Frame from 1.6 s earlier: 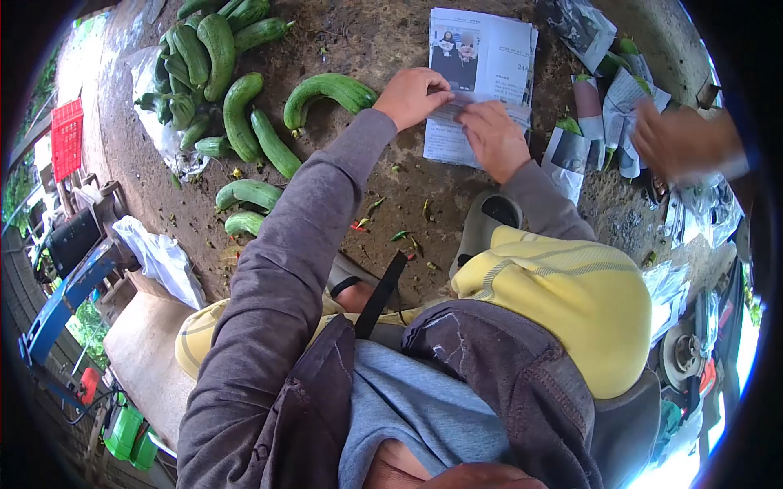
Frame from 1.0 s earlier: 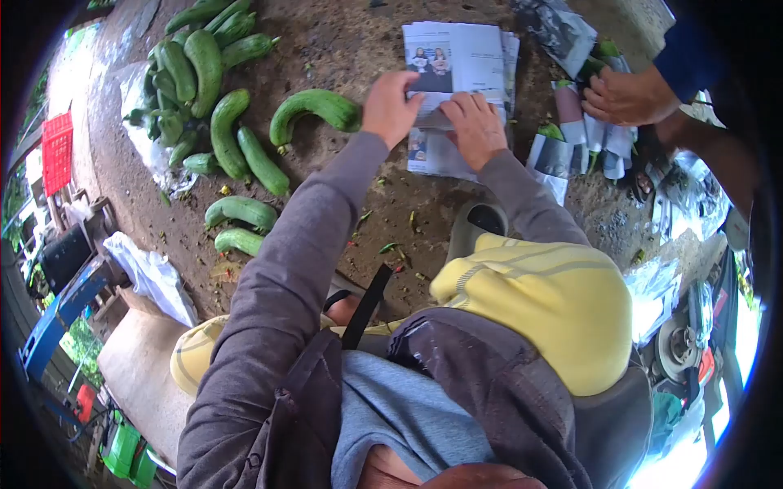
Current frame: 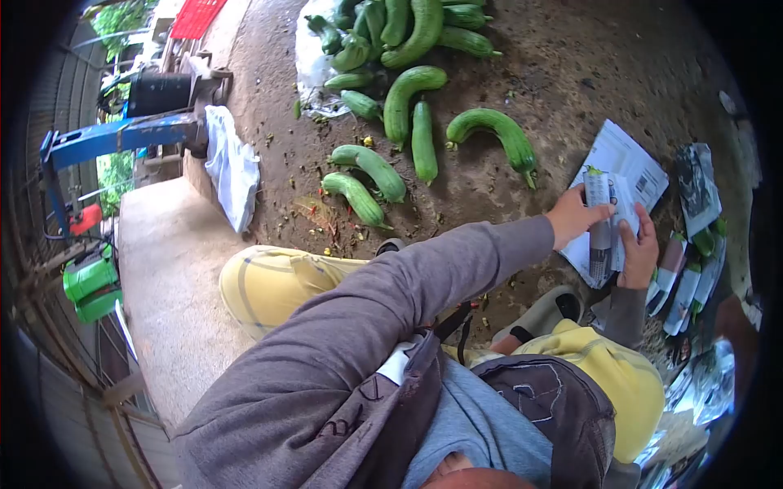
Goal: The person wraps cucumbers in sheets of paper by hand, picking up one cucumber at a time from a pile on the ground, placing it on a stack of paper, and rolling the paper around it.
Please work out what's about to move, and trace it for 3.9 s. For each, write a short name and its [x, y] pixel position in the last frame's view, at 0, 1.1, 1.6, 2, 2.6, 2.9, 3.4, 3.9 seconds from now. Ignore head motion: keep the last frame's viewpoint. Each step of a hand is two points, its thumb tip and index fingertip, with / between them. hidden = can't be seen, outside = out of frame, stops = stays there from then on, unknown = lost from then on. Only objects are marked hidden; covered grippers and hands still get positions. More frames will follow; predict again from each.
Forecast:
small green cucumber: [598, 220] [688, 279] [688, 297] [688, 297] [688, 297] [688, 297] hidden hidden
newspaper sheet with dark portrait photo: [607, 222] [686, 282] [687, 299] [687, 299] [687, 299] [687, 299] hidden hidden
thick curved cucumber: [399, 100] [405, 89] [510, 96] [636, 197] [595, 204] [599, 207] [601, 206] [605, 233]
newspaper sheet with QR code: [630, 171] [630, 171] [630, 171] [630, 171] [630, 171] [620, 211] [625, 215] [622, 200]
left hand: [609, 206]/[602, 190] [398, 103]/[388, 102] [498, 124]/[522, 121] [561, 248]/[576, 224] [557, 248]/[562, 242] [563, 245]/[563, 239] [575, 247]/[575, 239] [587, 229]/[587, 221]
right hand: [620, 224]/[634, 206] [696, 289]/[707, 290] [617, 206]/[623, 183] [619, 230]/[639, 211] [605, 244]/[624, 214] [599, 260]/[609, 245] [608, 243]/[623, 220] [617, 247]/[623, 230]

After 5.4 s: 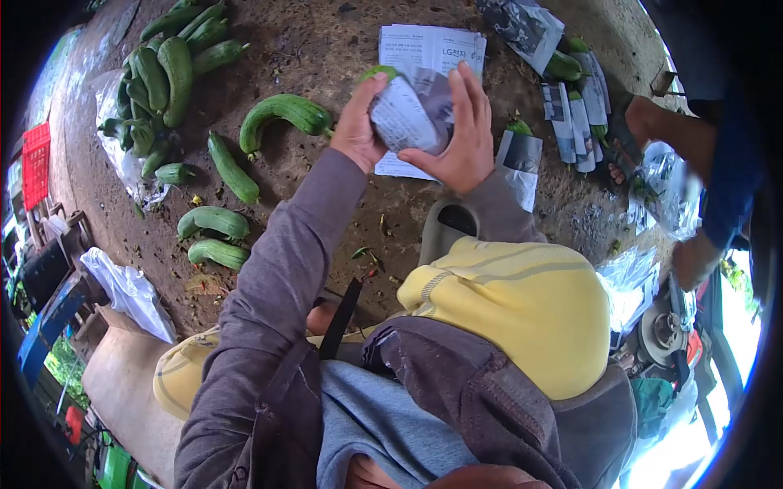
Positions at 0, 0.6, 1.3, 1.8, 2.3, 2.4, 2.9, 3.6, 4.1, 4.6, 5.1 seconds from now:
thick curved cucumber: [406, 103] [527, 116] [572, 174] stops
newspaper sheet with QR code: [415, 114] [533, 136] [567, 181] [575, 180] stops
hook-shaped cucumber with stem: [284, 108] [284, 108] [245, 111] [183, 202] stops
straight slender cucumber: [231, 169] [231, 169] [231, 169] [231, 169] [314, 133] [349, 136] [417, 115] [417, 127] [422, 130] [426, 119] [414, 100]
newspaper sheet with dense text: [433, 59] [433, 59] [433, 59] [433, 59] [433, 59] [433, 59] [433, 59] [419, 98] [420, 94] [424, 86] [424, 75]
left hand: [381, 76]/[399, 72] [284, 109]/[269, 83] [213, 145]/[194, 133] [224, 174]/[202, 183] [295, 142]/[303, 131] [334, 131]/[341, 119] [394, 177]/[400, 152] [397, 154]/[390, 151] [400, 146]/[395, 139] [400, 104]/[401, 101] [385, 90]/[376, 85]
right hand: [403, 152]/[448, 80] [522, 158]/[546, 133] [577, 160]/[597, 152] [500, 109]/[513, 86] [380, 137]/[366, 94] [385, 139]/[371, 102] [442, 130]/[445, 107] [448, 137]/[442, 122] [448, 150]/[440, 128] [452, 116]/[455, 108] [418, 125]/[409, 100]

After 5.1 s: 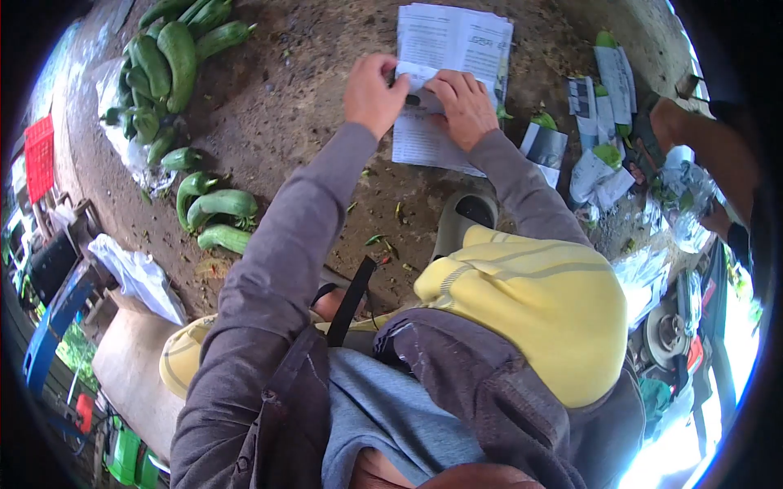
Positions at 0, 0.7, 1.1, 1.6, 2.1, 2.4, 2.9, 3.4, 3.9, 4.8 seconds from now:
straight slender cucumber: [438, 88] [423, 111] [413, 80] [574, 110] [566, 105] [570, 120] stops
newspaper sheet with dense text: [450, 64] [433, 96] [430, 88] [575, 110] [567, 105] [570, 120] stops
large curved cucumber: [181, 65] [181, 65] [181, 65] [177, 53] [175, 53] [176, 73] [359, 61] [451, 57] [430, 86] [437, 87]
left hand: [406, 76]/[396, 69] [419, 84]/[425, 81] [418, 69]/[411, 60] [200, 77]/[165, 77] [183, 77]/[167, 75] [154, 100]/[179, 66] [328, 80]/[369, 52] [414, 132]/[414, 99] [411, 165]/[416, 155] [423, 144]/[420, 139]
right hand: [440, 113]/[432, 87] [444, 102]/[468, 67] [445, 121]/[460, 80] [584, 133]/[593, 120] [582, 108]/[592, 91] [487, 68]/[474, 52] [433, 92]/[388, 107] [485, 103]/[473, 80] [471, 128]/[477, 88] [473, 126]/[478, 85]

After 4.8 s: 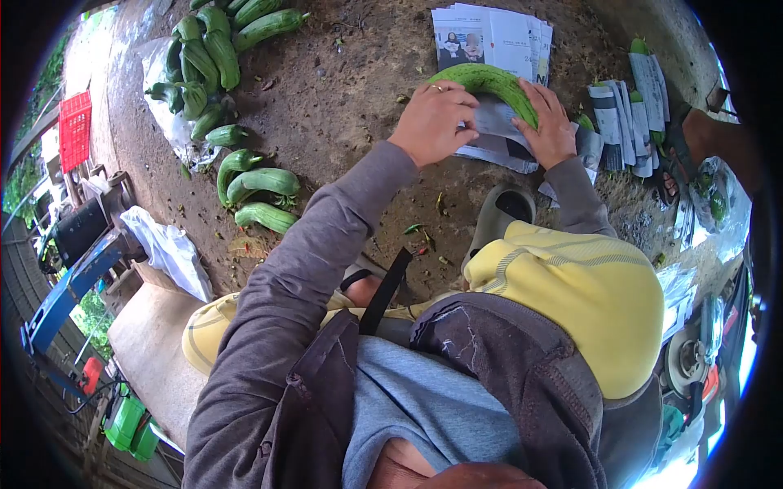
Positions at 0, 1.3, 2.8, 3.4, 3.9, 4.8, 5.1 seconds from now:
large curved cucumber: [485, 79] [493, 67] [647, 92] [638, 66] hidden hidden hidden
newspaper sheet with dark portrait photo: [492, 79] [483, 51] [647, 106] [642, 81] hidden hidden hidden
plump tapered cucumber: [268, 27] [268, 27] [268, 27] [279, 28] [452, 54] [476, 104] [490, 96]
left hand: [470, 132]/[467, 127] [417, 89]/[421, 96] [272, 30]/[281, 44] [314, 30]/[317, 34] [479, 141]/[471, 106] [465, 137]/[463, 133] [467, 101]/[468, 93]
right hand: [517, 121]/[522, 81] [479, 68]/[467, 49] [637, 124]/[661, 115] [559, 66]/[560, 38] [484, 101]/[482, 56] [511, 123]/[495, 101] [516, 114]/[508, 98]

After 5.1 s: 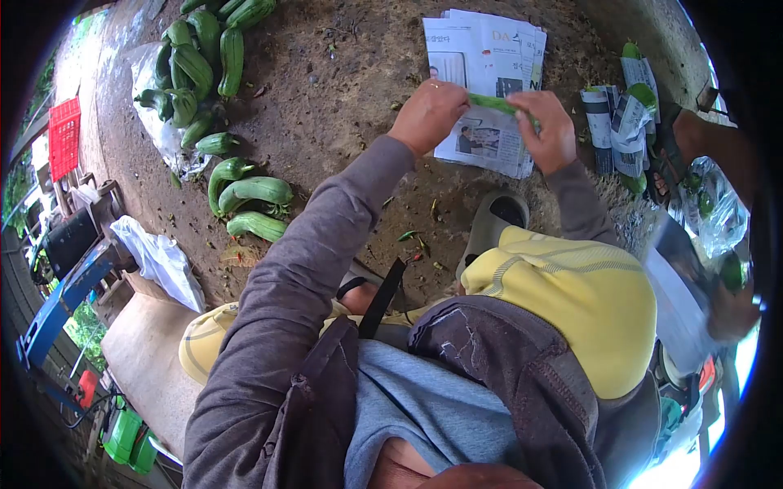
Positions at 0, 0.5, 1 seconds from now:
plump tapered cucumber: [487, 105] [475, 93] [450, 99]
newspaper sheet with colorful advertisements: [481, 73] [475, 72] [458, 94]
left hand: [464, 109]/[464, 101] [454, 119]/[451, 115] [465, 87]/[464, 79]
right hand: [513, 123]/[505, 106] [484, 108]/[471, 83] [476, 106]/[506, 68]

